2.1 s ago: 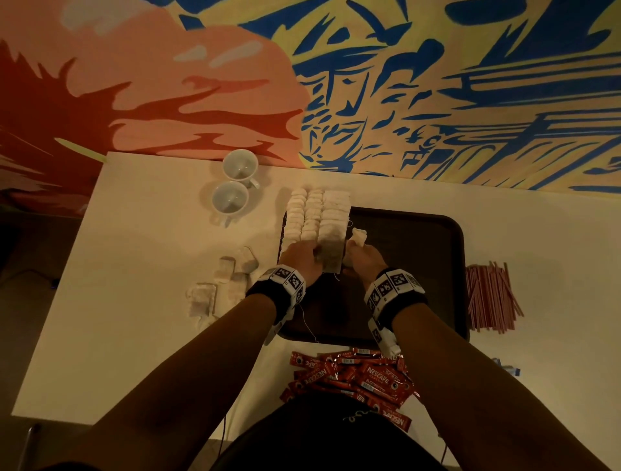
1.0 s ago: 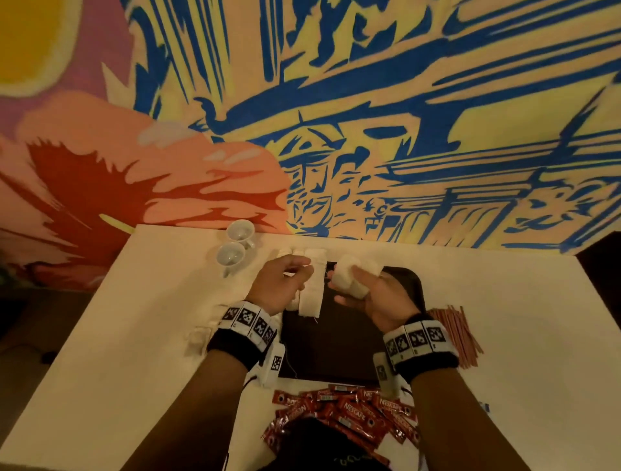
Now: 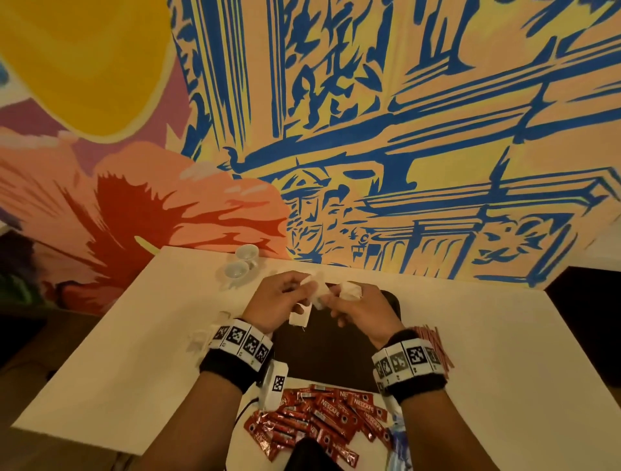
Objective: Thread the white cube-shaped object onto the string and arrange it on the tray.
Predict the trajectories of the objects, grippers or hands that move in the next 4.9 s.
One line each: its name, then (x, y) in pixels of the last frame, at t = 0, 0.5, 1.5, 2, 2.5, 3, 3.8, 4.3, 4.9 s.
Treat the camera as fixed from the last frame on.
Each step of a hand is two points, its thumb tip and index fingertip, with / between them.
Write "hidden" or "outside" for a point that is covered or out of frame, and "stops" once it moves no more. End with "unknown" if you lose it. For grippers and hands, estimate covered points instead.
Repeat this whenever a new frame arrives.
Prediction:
small stack of white tea bags: (349, 291) (338, 313) (327, 325) (322, 322) (311, 306) (307, 290) (325, 337) (315, 324) (323, 327)
white tea bag: (315, 290) (307, 322) hidden hidden hidden hidden hidden hidden hidden
left hand: (314, 283)/(314, 282) (298, 315)/(299, 310) (277, 304)/(284, 306) (282, 301)/(288, 302) (282, 286)/(284, 285) (291, 300)/(289, 292) (299, 330)/(303, 323) (267, 325)/(279, 314) (274, 317)/(275, 318)
right hand: (325, 296)/(326, 297) (319, 316)/(314, 315) (319, 331)/(312, 325) (320, 318)/(309, 320) (309, 302)/(305, 303) (290, 289)/(290, 287) (304, 306)/(297, 324) (294, 316)/(289, 312) (320, 341)/(319, 330)

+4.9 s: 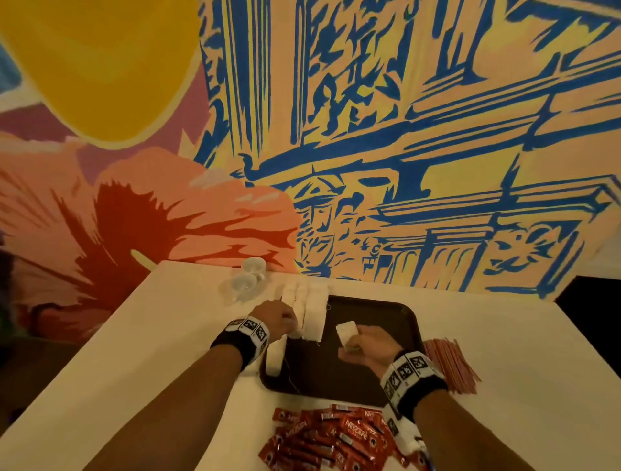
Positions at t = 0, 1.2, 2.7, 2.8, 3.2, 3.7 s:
small stack of white tea bags: (347, 334) (334, 312) hidden hidden hidden hidden
left hand: (294, 324)/(295, 326) (299, 309)/(301, 301) unknown
right hand: (346, 349)/(343, 338) (334, 323)/(330, 313) unknown

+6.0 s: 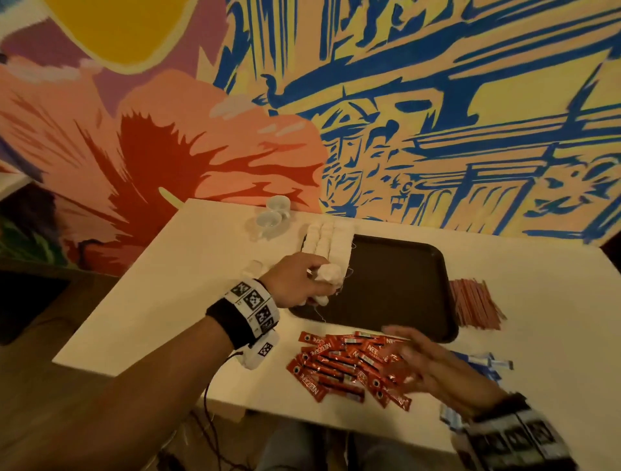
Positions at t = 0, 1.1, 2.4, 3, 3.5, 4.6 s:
bunch of white tea bags with strings: hidden (372, 309) (362, 324) (375, 320) (377, 310) (375, 280)
white tea bag: hidden hidden (343, 289) (326, 251) (320, 275) hidden

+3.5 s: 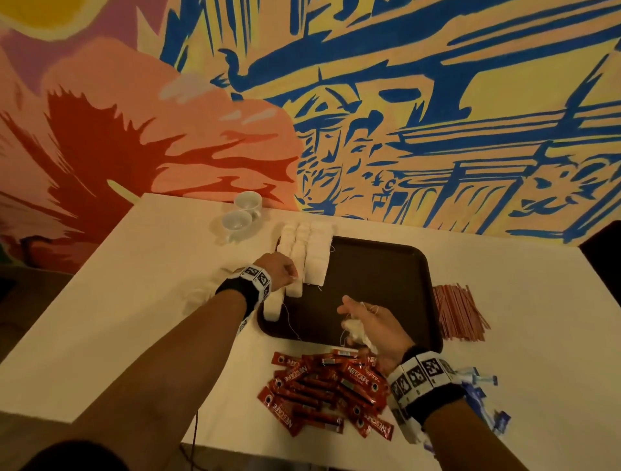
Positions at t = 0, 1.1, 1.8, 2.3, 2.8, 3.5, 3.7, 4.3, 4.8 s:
bunch of white tea bags with strings: (357, 334) (354, 308) (350, 354) (370, 323) (362, 323) (362, 328) (374, 324) (358, 319) (353, 317)
white tea bag: hidden hidden hidden (327, 297) (321, 314) (307, 300) (292, 290) (293, 292) (292, 295)
left hand: (292, 279)/(294, 277) (318, 245)/(319, 241) (337, 327)/(339, 310) (329, 316)/(326, 296) (316, 306)/(315, 320) (303, 285)/(302, 288) (291, 275)/(290, 274) (291, 288)/(293, 285) (289, 281)/(296, 271)
right hand: (347, 294)/(338, 309) (353, 259)/(327, 288) (347, 295)/(308, 308) (342, 304)/(345, 300) (329, 305)/(330, 302) (332, 307)/(336, 313) (355, 295)/(354, 308) (343, 293)/(340, 306) (340, 290)/(337, 304)

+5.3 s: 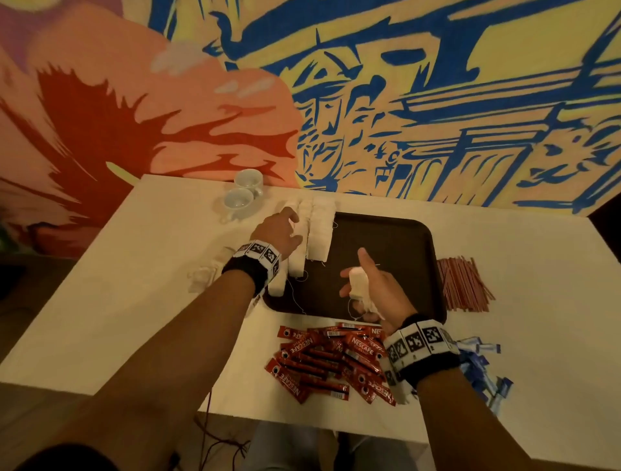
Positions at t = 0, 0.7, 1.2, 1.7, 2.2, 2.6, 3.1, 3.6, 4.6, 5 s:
bunch of white tea bags with strings: (361, 290) (354, 337) (376, 333) (362, 321) (361, 320) (359, 313) (364, 314) (361, 313) (382, 317) (360, 342)
white tea bag: hidden hidden (329, 309) (326, 310) (321, 311) (319, 303) (303, 257) (296, 273) (294, 286) (294, 286)
left hand: (301, 237)/(295, 223) (340, 312)/(342, 312) (316, 284)/(318, 280) (313, 292)/(317, 288) (307, 290)/(314, 282) (305, 284)/(310, 279) (301, 243)/(306, 244) (295, 255)/(304, 258) (384, 354)/(383, 330) (358, 358)/(350, 340)
right hand: (363, 248)/(341, 274) (359, 277)/(319, 306) (365, 295)/(352, 301) (327, 313)/(329, 297) (327, 318)/(327, 310) (330, 309)/(329, 306) (354, 277)/(345, 294) (355, 277)/(344, 294) (404, 283)/(361, 295) (369, 316)/(342, 327)

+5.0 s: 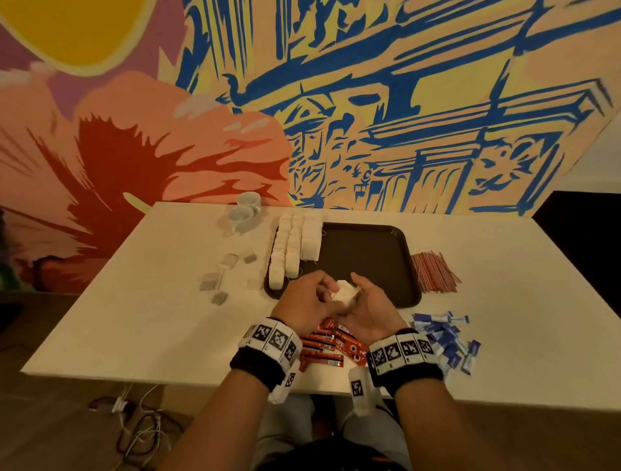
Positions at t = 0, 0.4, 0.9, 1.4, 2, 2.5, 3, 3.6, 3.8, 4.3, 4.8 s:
bunch of white tea bags with strings: (345, 294) (346, 300) (354, 290) (371, 264) (366, 231) (343, 231) (321, 230) (328, 249) (340, 259) (347, 275) (349, 272)
white tea bag: hidden hidden (338, 270) (350, 237) (349, 211) (317, 176) (293, 206) (290, 219) (293, 241) (291, 265) (290, 269)
left hand: (345, 305)/(338, 291) (340, 292)/(337, 282) (344, 272)/(342, 265) (342, 248)/(344, 238) (340, 218)/(341, 212) (309, 194)/(306, 177) (284, 225)/(291, 215) (289, 227)/(291, 225) (294, 245)/(296, 244) (291, 261)/(296, 262) (286, 240)/(288, 231)
right hand: (352, 277)/(331, 285) (338, 275)/(325, 281) (349, 269)/(341, 271) (349, 238)/(338, 249) (341, 238)/(340, 228) (336, 236)/(332, 241) (302, 211)/(299, 220) (315, 230)/(310, 238) (329, 239)/(324, 248) (338, 254)/(332, 261) (343, 246)/(333, 258)

